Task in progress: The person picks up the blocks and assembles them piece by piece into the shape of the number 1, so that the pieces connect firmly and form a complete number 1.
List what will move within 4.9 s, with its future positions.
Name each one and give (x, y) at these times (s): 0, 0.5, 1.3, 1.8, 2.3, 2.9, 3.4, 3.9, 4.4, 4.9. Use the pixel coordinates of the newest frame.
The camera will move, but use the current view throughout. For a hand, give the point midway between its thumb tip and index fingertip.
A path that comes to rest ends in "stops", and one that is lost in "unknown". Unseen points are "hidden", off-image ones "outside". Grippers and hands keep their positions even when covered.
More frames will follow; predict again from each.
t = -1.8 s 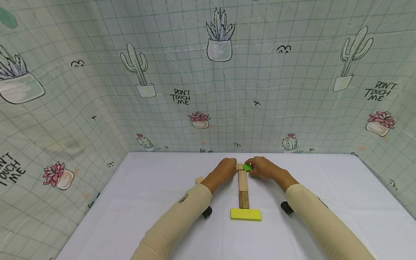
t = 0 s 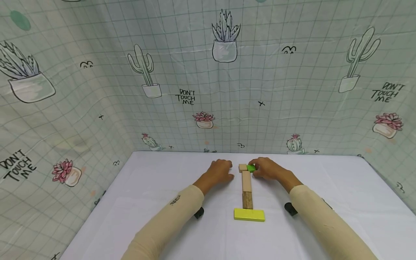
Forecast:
left hand: (234, 170) (232, 171) (225, 175) (221, 178) (218, 178) (211, 181) (207, 182) stops

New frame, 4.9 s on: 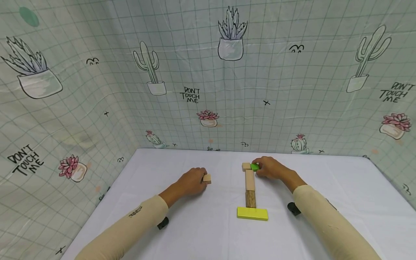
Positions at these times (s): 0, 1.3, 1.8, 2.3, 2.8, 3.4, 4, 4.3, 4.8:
small plain wooden cube: (207, 178) (210, 178) (213, 178) (216, 177) (216, 177) (217, 177) stops
left hand: (208, 179) (210, 178) (213, 178) (215, 178) (216, 177) (217, 177) stops

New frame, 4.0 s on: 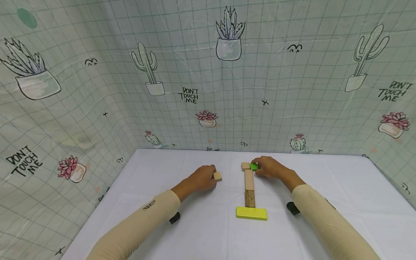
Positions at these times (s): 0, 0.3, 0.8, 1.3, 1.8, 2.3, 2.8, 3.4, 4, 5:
small plain wooden cube: (218, 176) (218, 176) (219, 176) (220, 175) (221, 175) (223, 175) (224, 175) (225, 174) (227, 172) (228, 172)
left hand: (217, 177) (218, 177) (219, 177) (220, 176) (221, 176) (222, 175) (224, 175) (226, 175) stops

